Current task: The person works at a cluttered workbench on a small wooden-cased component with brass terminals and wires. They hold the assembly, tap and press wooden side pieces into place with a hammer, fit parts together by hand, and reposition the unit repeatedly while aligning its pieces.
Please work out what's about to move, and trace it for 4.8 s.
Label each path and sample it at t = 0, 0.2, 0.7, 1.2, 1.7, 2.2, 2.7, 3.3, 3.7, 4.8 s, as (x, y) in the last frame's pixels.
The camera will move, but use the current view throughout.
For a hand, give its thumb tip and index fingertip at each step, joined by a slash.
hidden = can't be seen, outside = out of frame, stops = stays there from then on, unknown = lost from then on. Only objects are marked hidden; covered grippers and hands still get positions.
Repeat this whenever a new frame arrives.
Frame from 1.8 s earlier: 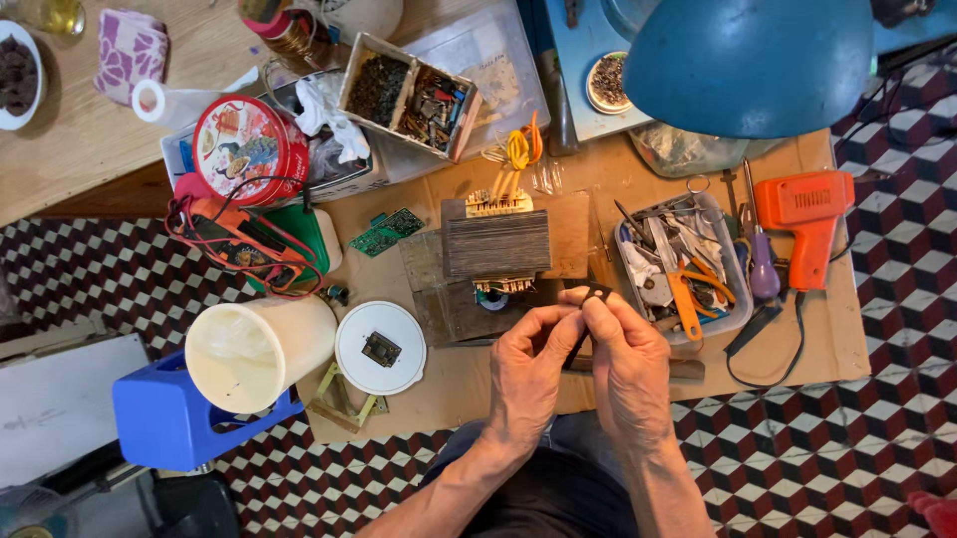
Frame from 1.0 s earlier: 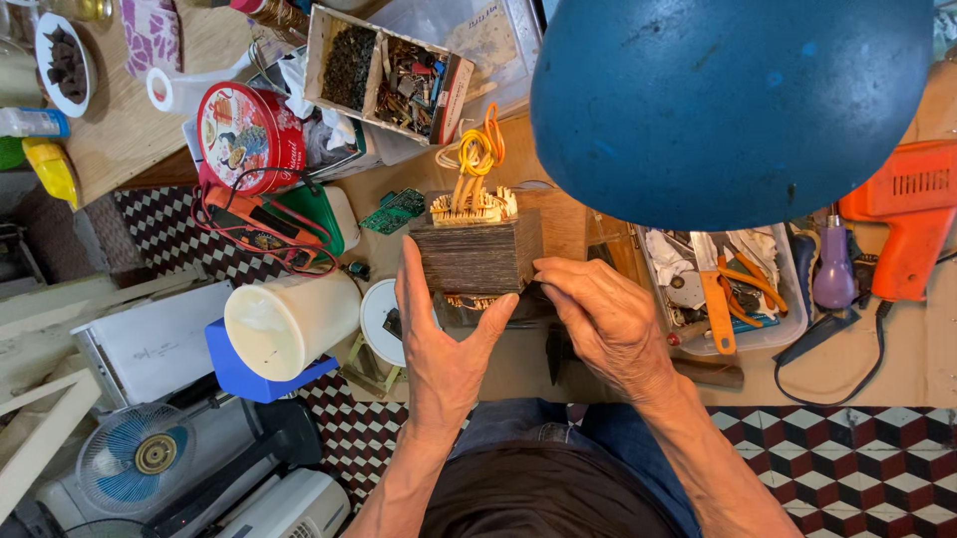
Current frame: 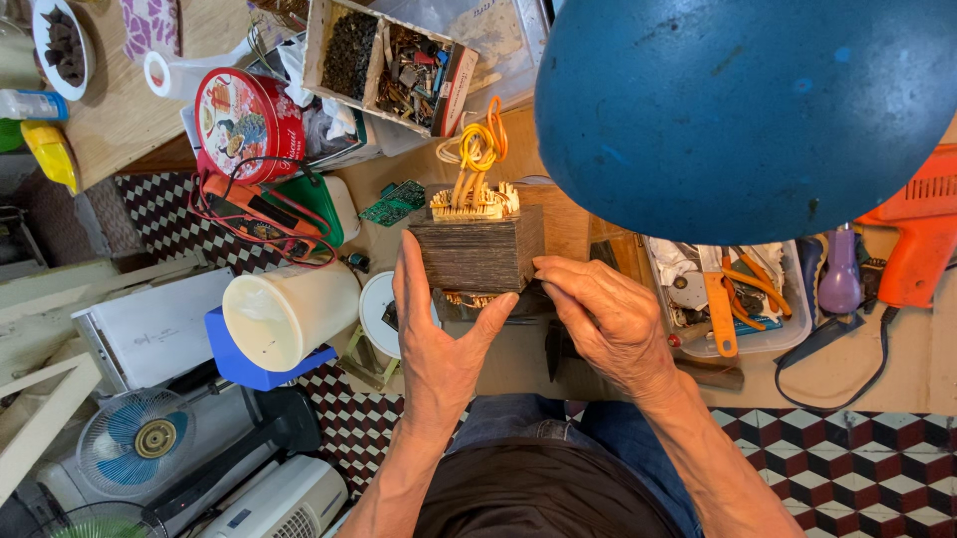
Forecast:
laminated transformer with yellow and orange wires: (470, 254) (469, 254) (469, 254) (469, 253) (468, 256) (465, 254) (449, 270) (418, 277) (368, 332) (368, 332)
thin dark metal lamination strip: (535, 278) (535, 278) (536, 275) (536, 276) (534, 275) hidden hidden hidden (544, 257) (500, 269)
left hand: (511, 302)/(404, 235) (514, 301)/(404, 232) (517, 295)/(404, 232) (518, 295)/(404, 232) (519, 295)/(403, 232) (520, 294)/(403, 229) (516, 270)/(400, 218) (503, 262)/(399, 214) (533, 299)/(529, 259) (469, 283)/(459, 274)
right hand: (552, 290)/(545, 270) (554, 285)/(546, 269) (553, 282)/(547, 264) (570, 286)/(553, 263) (570, 284)/(549, 261) (566, 296)/(539, 263) (573, 304)/(557, 271) (514, 283)/(523, 273) (565, 233)/(553, 226) (566, 305)/(561, 274)

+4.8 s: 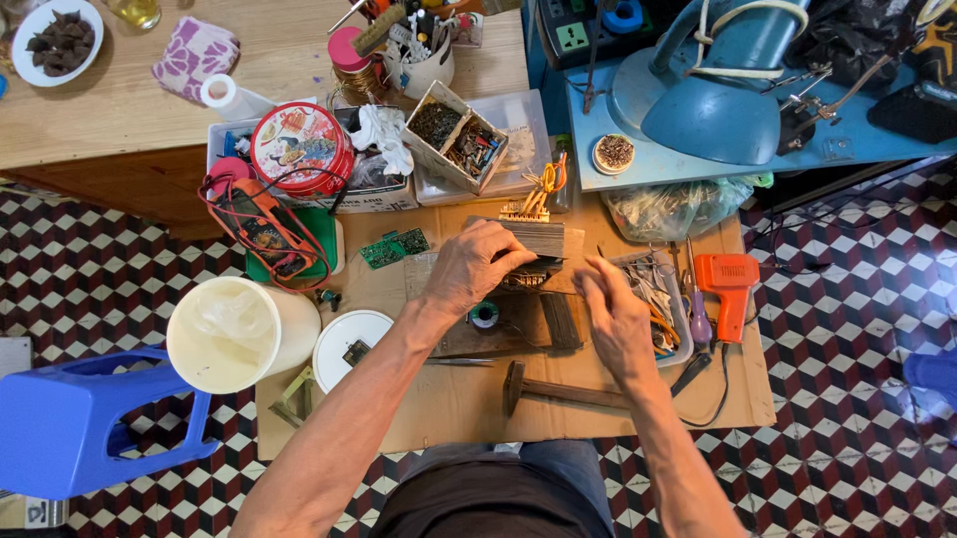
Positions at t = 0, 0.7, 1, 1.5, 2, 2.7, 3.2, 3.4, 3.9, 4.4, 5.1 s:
laminated transformer with yellow and orange wires: (531, 241) (524, 245) (528, 242) (515, 251) (515, 251) (513, 250) (513, 251) (514, 250) (518, 248) (525, 238) (525, 238)
hammer with wooden handle: (568, 393) (569, 391) (599, 363) (566, 386) (572, 392) stops
thin dark metal lamination strip: (538, 262) (532, 270) (535, 269) (528, 291) (578, 294) (571, 291) (574, 291) (575, 290) (561, 286) (564, 275) (537, 267)
left hand: (531, 257)/(520, 254) (515, 260)/(488, 223) (529, 288)/(523, 237) (513, 298)/(515, 283) (567, 276)/(564, 223) (532, 271)/(467, 222) (533, 270)/(467, 224) (536, 269)/(470, 223) (539, 268)/(474, 219) (596, 283)/(558, 209) (541, 255)/(534, 245)
right hand: (588, 281)/(587, 260) (562, 395)/(570, 397) (588, 365)/(604, 353) (558, 369)/(573, 344) (598, 301)/(597, 280) (566, 284)/(571, 272) (569, 283)/(576, 271) (576, 286)/(575, 263) (586, 286)/(581, 266) (583, 278)/(575, 255) (572, 281)/(566, 266)

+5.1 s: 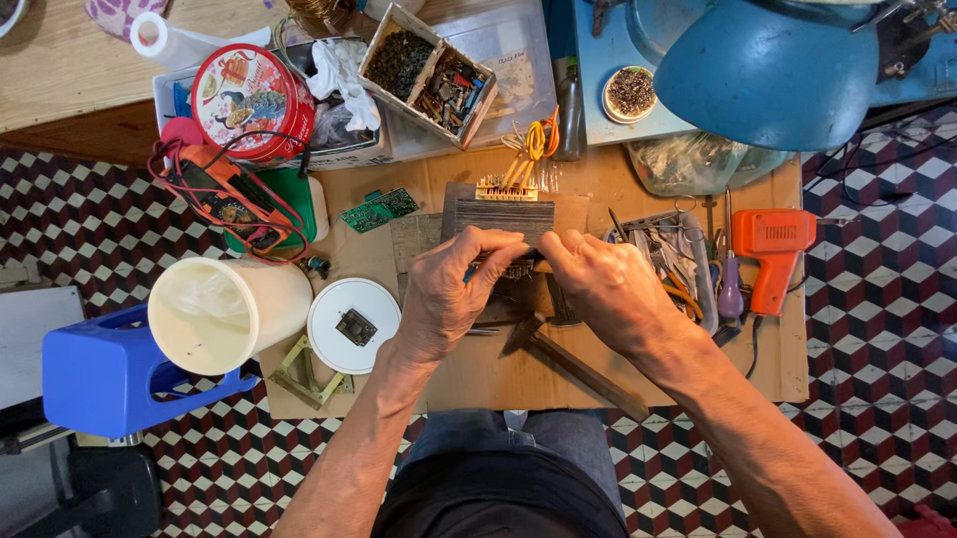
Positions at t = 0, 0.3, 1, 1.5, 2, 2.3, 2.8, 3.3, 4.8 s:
hammer with wooden handle: (574, 368) (574, 368) (573, 369) (564, 377) (565, 321) (558, 321) (564, 321) (555, 318) (570, 338)
left hand: (519, 253)/(510, 241) (493, 247)/(487, 242) (515, 253)/(510, 243) (516, 248)/(509, 239) (514, 245)/(505, 237) (512, 246)/(503, 238) (510, 248)/(500, 240) (508, 246)/(506, 234) (490, 250)/(490, 242)
right hand: (567, 268)/(558, 251) (562, 268)/(546, 241) (541, 370)/(557, 349) (559, 376)/(570, 367) (559, 299)/(581, 257) (558, 306)/(581, 265) (556, 306)/(581, 262) (542, 305)/(568, 268) (588, 293)/(572, 294)

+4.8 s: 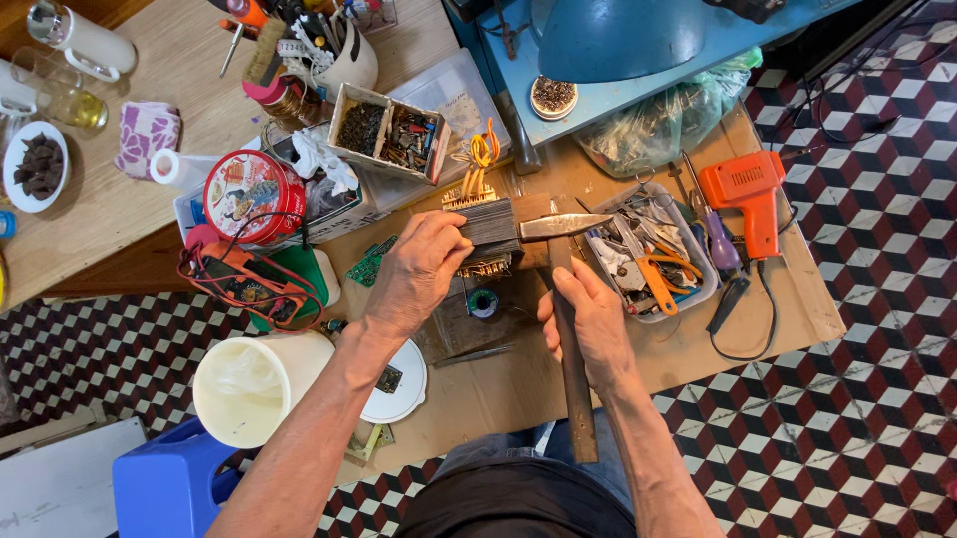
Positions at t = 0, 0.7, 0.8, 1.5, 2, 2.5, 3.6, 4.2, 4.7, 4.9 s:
laminated transformer with yellow and orange wires: (483, 230) (478, 226) (477, 228) (462, 235) (462, 235) (465, 238) stops
hammer with wooden handle: (570, 321) (555, 295) (532, 299) (518, 285) (480, 292) (534, 284) (581, 311) (615, 377) (566, 344) (566, 344)
flat brown wooden board: (535, 212) (535, 212) (535, 212) (535, 212) (535, 212) (535, 212) (535, 212) (537, 236) stops
left hand: (467, 253)/(464, 246) (467, 251)/(460, 244) (467, 252)/(460, 242) (451, 287)/(424, 246) (451, 302)/(443, 256) (445, 244)/(449, 230) (458, 244)/(443, 215) (452, 231)/(436, 218) (467, 375)/(456, 358) (485, 384)/(471, 364)
right hand: (567, 269)/(555, 276) (536, 286)/(550, 244) (518, 294)/(531, 243) (506, 293)/(507, 249) (470, 307)/(464, 255) (519, 290)/(527, 250) (568, 262)/(558, 262) (587, 379)/(576, 346) (537, 304)/(559, 272) (541, 287)/(554, 265)

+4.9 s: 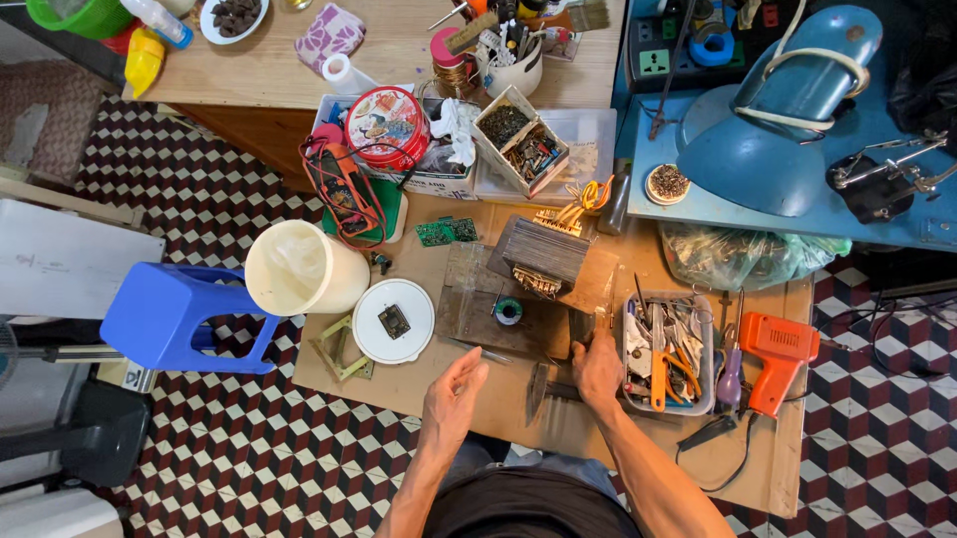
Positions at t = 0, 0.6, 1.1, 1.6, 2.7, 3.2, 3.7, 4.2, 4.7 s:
laminated transformer with yellow and orange wires: (544, 253) (544, 253) (544, 253) (552, 255) (560, 234) (558, 237) (559, 235) (557, 238) (553, 244)
thin dark metal lamination strip: (580, 327) (568, 351) (543, 329) (616, 327) (560, 270) (561, 269) (566, 260) stops
left hand: (483, 371)/(478, 351) (541, 342)/(542, 341) (507, 303)/(517, 323) (511, 224)/(511, 208) (538, 260)/(558, 245) (541, 260)/(559, 246) (540, 258)/(562, 244) (538, 253)/(560, 242) (532, 258)/(557, 245)
right hand: (568, 325)/(589, 314) (572, 352)/(570, 353) (544, 349)/(543, 348) (612, 348)/(615, 343) (580, 285)/(582, 281) stops

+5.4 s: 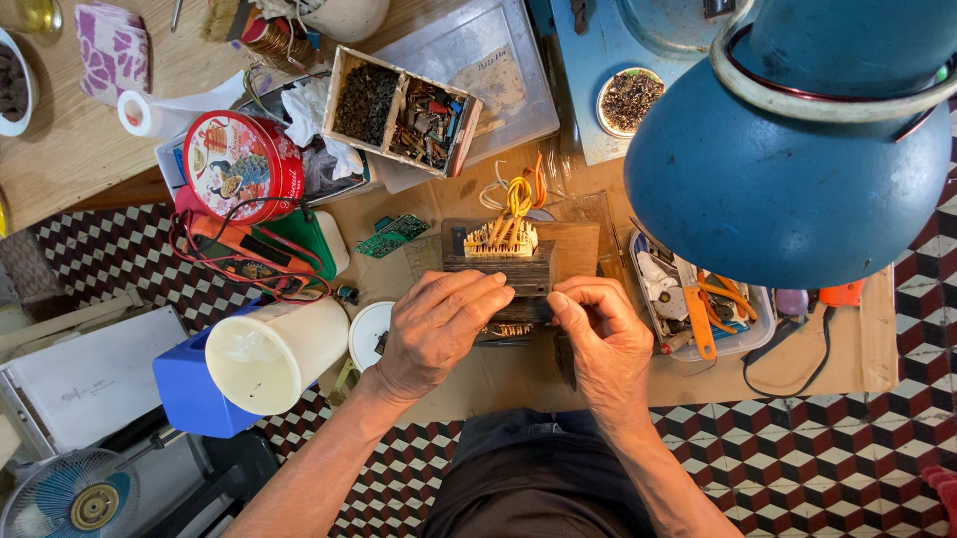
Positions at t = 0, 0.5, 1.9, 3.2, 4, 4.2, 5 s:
thin dark metal lamination strip: hidden hidden hidden (572, 327) (582, 339) (543, 418) (513, 293)
left hand: (494, 310)/(506, 290) (490, 310)/(507, 286) (500, 305)/(526, 268) (400, 314)/(398, 264) (462, 380)/(458, 340) (521, 473)/(506, 435) (473, 297)/(474, 286)
right hand: (555, 301)/(556, 301) (555, 301)/(557, 300) (553, 294)/(561, 282) (571, 296)/(586, 295) (570, 334)/(582, 322) (570, 423)/(567, 399) (560, 303)/(562, 286)

